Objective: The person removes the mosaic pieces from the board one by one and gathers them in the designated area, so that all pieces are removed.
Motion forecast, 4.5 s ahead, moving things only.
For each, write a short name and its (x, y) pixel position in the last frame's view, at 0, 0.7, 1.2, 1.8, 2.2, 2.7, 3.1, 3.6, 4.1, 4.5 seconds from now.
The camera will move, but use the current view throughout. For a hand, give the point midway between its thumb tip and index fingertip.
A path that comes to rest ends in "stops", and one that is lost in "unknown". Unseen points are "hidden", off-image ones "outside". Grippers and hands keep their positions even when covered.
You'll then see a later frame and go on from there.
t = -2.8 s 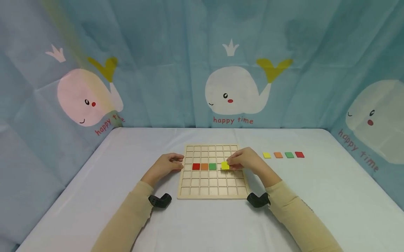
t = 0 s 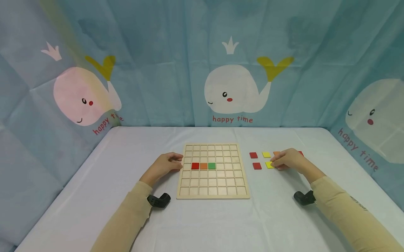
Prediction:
right hand: (269, 165) (253, 160) (235, 161) (217, 166) (211, 165) stops

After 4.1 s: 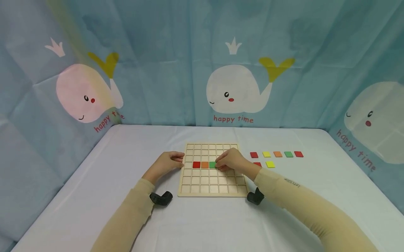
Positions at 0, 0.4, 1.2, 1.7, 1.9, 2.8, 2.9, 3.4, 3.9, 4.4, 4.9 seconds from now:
green square mosaic tile: (213, 165) (213, 164) (232, 163) (252, 159) (258, 159) (283, 163) stops
right hand: (211, 165) (210, 163) (231, 161) (251, 157) (256, 157) (282, 162) stops

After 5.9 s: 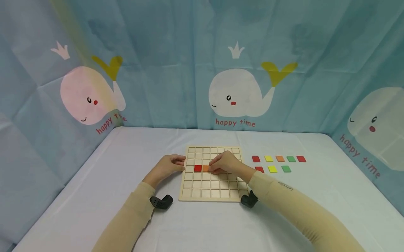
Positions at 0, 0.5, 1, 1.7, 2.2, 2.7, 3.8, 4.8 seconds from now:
orange square mosaic tile: (206, 168) (206, 168) (207, 167) (226, 165) (242, 165) (255, 165) (286, 165) (297, 168)
right hand: (204, 168) (204, 167) (205, 165) (224, 163) (240, 163) (253, 163) (285, 162) (298, 166)

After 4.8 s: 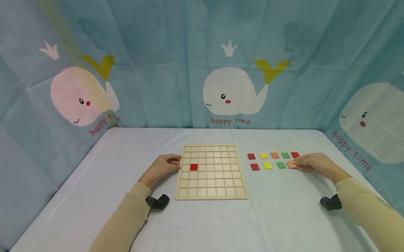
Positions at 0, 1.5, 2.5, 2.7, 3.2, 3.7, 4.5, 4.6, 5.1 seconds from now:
red square mosaic tile: (194, 167) (194, 167) (194, 167) (194, 167) (194, 167) (194, 167) (212, 162) (218, 161) (244, 162)
right hand: (292, 162) (232, 155) (195, 163) (194, 164) (192, 168) (191, 165) (210, 158) (216, 158) (242, 159)

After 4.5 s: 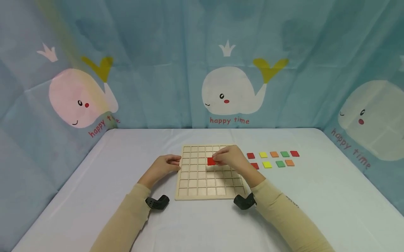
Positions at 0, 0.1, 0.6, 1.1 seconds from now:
red square mosaic tile: (211, 162) (217, 161) (243, 162) (270, 155)
right hand: (209, 157) (215, 158) (241, 159) (265, 153)

